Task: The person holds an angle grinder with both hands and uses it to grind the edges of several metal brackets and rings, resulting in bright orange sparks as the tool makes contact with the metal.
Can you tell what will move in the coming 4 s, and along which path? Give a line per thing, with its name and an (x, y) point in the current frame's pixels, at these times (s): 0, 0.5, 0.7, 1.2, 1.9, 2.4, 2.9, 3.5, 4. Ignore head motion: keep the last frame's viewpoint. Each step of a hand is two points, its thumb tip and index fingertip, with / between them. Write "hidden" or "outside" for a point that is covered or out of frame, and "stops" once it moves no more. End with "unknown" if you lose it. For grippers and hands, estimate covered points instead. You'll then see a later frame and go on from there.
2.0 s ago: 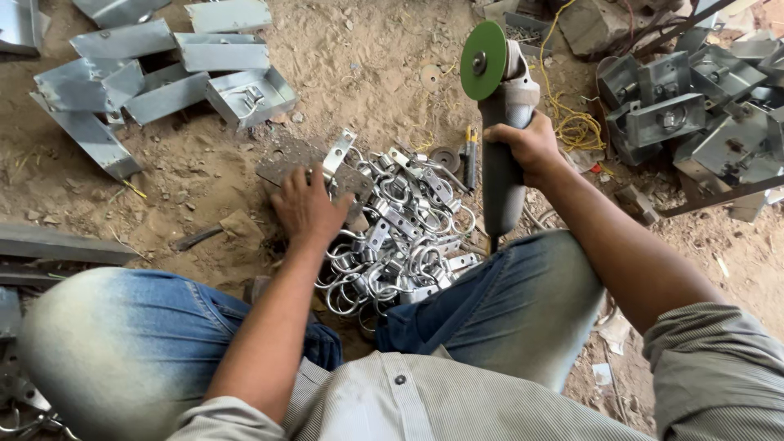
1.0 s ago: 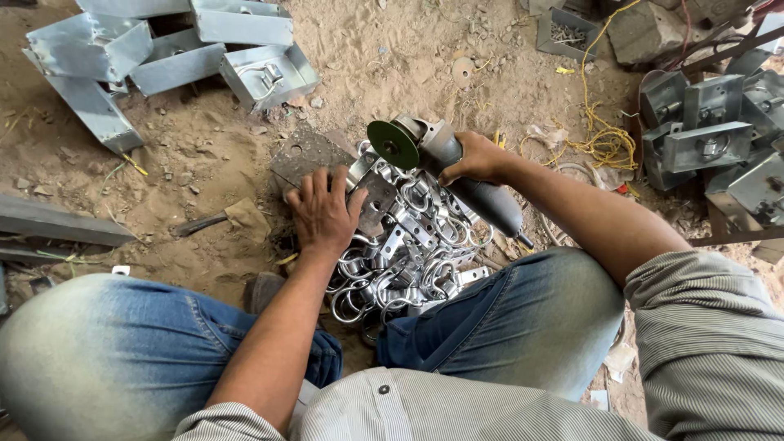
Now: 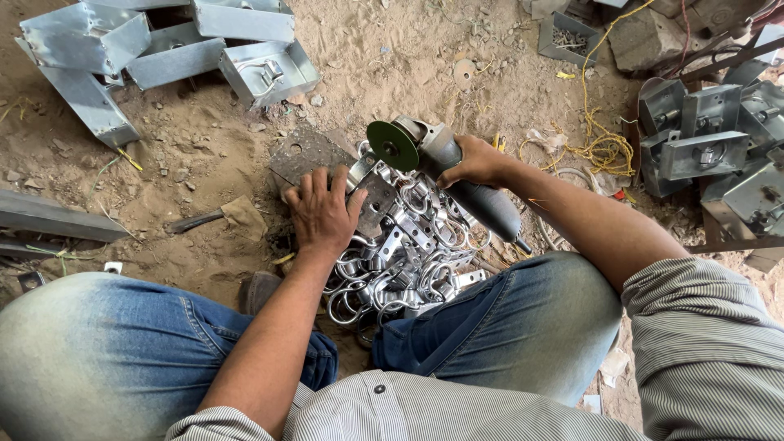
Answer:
angle grinder with green disc: (450, 167) (450, 167) (450, 168) (448, 167) (449, 166) (439, 158) (445, 161) (436, 155) (443, 157)
right hand: (443, 184)/(446, 156) (444, 185)/(444, 154) (443, 186)/(445, 156) (440, 187)/(445, 154) (440, 183)/(446, 148) (432, 176)/(436, 143) (437, 179)/(439, 148) (427, 171)/(435, 139) (434, 175)/(439, 145)

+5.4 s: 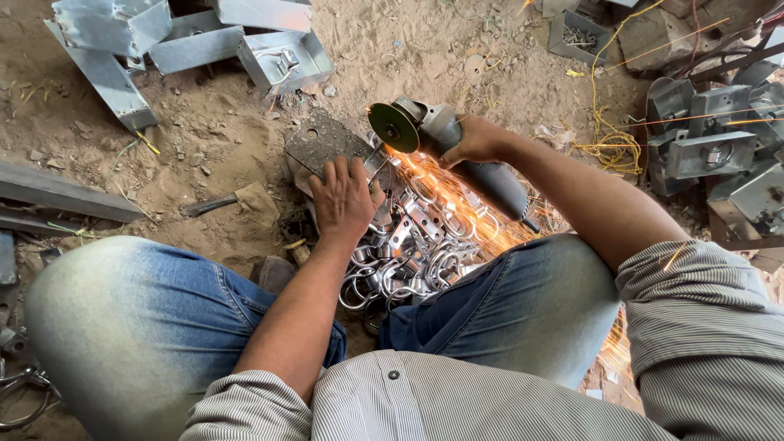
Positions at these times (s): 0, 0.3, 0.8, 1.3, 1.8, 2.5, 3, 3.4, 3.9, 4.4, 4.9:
angle grinder with green disc: (456, 149) (453, 147) (452, 143) (460, 147) (470, 157) (458, 143) (460, 145) (465, 149) (471, 155) (474, 156) (456, 142)
right hand: (445, 167)/(448, 134) (443, 163)/(448, 133) (443, 160)/(445, 129) (449, 167)/(447, 138) (459, 175)/(463, 142) (446, 160)/(455, 128) (450, 162)/(455, 132) (455, 167)/(463, 133) (461, 173)/(466, 145) (465, 174)/(467, 144) (448, 160)/(453, 132)

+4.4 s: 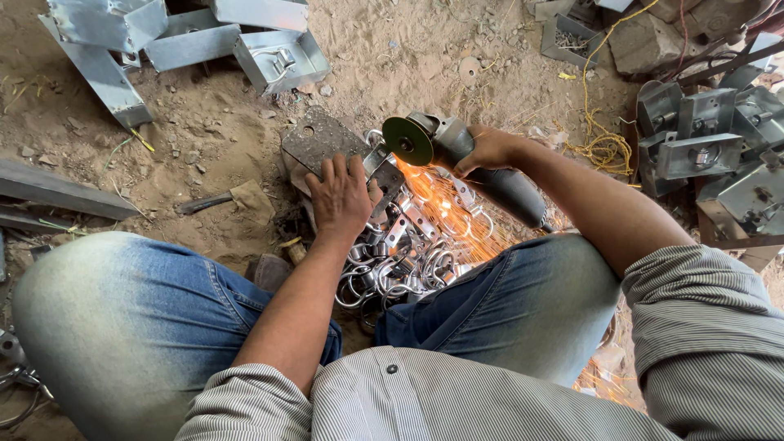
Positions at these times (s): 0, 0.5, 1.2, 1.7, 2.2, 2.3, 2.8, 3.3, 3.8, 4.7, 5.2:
angle grinder with green disc: (469, 158) (451, 144) (481, 176) (472, 151) (456, 161) (456, 163) (455, 163) (455, 160) (463, 157) (456, 165) (458, 166)
left hand: (375, 183)/(354, 169) (374, 184)/(355, 171) (375, 182)/(354, 168) (359, 177)/(343, 178) (348, 160)/(342, 184) (349, 161)/(342, 184) (351, 160)/(346, 178) (354, 159)/(350, 176) (357, 167)/(350, 175) (365, 175)/(348, 168) (369, 176)/(353, 162)
right hand: (460, 175)/(462, 146) (443, 161)/(448, 134) (475, 191)/(472, 157) (466, 166)/(475, 136) (451, 176)/(455, 147) (451, 177)/(454, 148) (449, 177)/(453, 150) (447, 176)/(452, 149) (455, 173)/(466, 141) (452, 182)/(459, 149) (451, 184)/(454, 154)

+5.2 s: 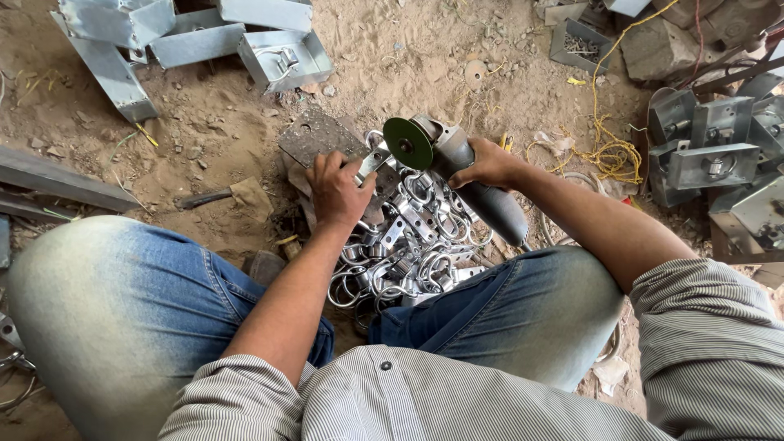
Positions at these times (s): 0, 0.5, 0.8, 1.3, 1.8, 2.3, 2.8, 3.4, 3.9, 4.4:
angle grinder with green disc: (462, 169) (459, 172) (461, 172) (453, 164) (456, 163) (454, 162) (446, 157) stops
right hand: (455, 186)/(459, 157) (452, 187)/(456, 157) (452, 189)/(457, 157) (445, 181)/(451, 149) (447, 181)/(453, 149) (445, 180)/(451, 148) (437, 174)/(446, 145) (442, 172)/(449, 144) stops

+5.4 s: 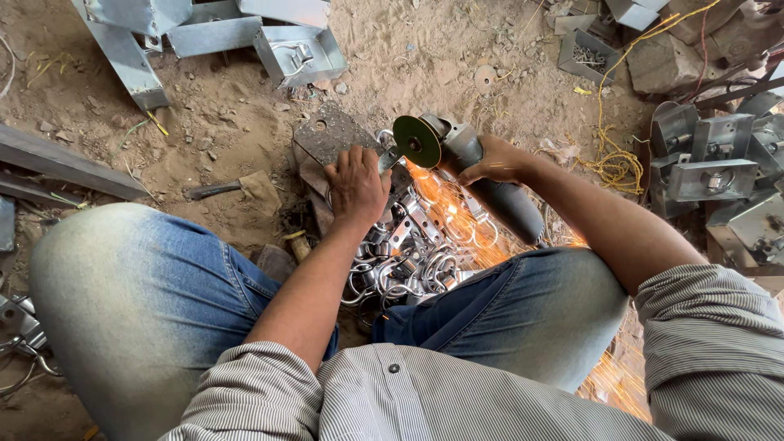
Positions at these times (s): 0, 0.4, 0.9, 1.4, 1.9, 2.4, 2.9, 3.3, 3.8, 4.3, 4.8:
angle grinder with green disc: (473, 164) (473, 164) (464, 153) (499, 175) (520, 159) (517, 154) (541, 139) (560, 148) (561, 146) (562, 152) (565, 145)
metal bracket with ring: (385, 163) (384, 163) (385, 161) (387, 161) (216, 107) (73, 273) hidden hidden hidden hidden hidden
metal bracket with ring: hidden hidden hidden (389, 242) (389, 242) (389, 242) (389, 242) (392, 238) (397, 234) (407, 159) (379, 148)
left hand: (390, 174)/(372, 162) (390, 176)/(370, 165) (390, 174)/(371, 163) (389, 176)/(369, 161) (202, 39)/(195, 30) (76, 287)/(53, 288) (93, 231)/(73, 189) (374, 244)/(368, 230) (390, 233)/(379, 227) (374, 143)/(375, 162) (381, 170)/(362, 156)
right hand: (465, 182)/(471, 154) (464, 181)/(468, 153) (456, 170)/(464, 141) (491, 188)/(500, 166) (507, 166)/(522, 143) (502, 165)/(521, 135) (524, 140)/(541, 116) (543, 139)/(564, 114) (543, 147)/(565, 127) (541, 153)/(570, 131) (545, 151)/(572, 130)

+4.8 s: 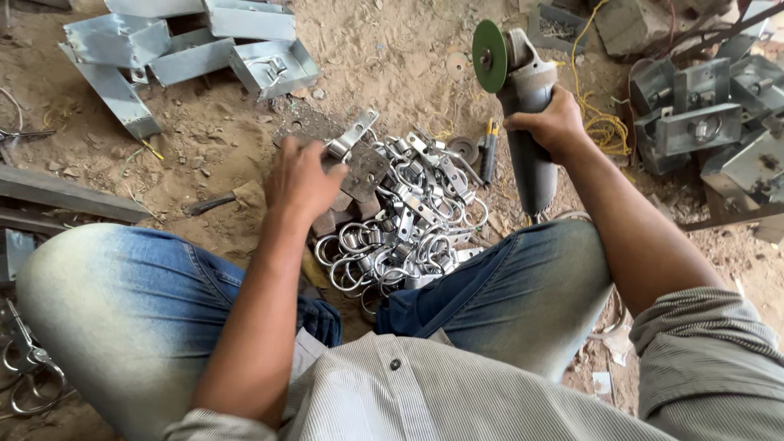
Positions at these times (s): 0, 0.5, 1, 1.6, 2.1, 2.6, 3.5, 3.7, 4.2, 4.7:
angle grinder with green disc: (528, 116) (532, 119) (543, 109) (519, 131) (509, 132) (463, 131) (446, 143) stops
metal bracket with ring: (342, 146) (325, 150) (325, 150) (325, 150) (353, 136) (359, 143) stops
left hand: (348, 167)/(329, 157) outside outside (513, 426)/(568, 392) (364, 177)/(332, 132) (355, 182)/(339, 146) (363, 173)/(338, 151) stops
right hand: (509, 125)/(533, 100) (511, 126)/(535, 102) (522, 119)/(549, 96) (502, 140)/(527, 116) (494, 140)/(515, 114) (455, 142)/(461, 113) (444, 161)/(442, 133) stops

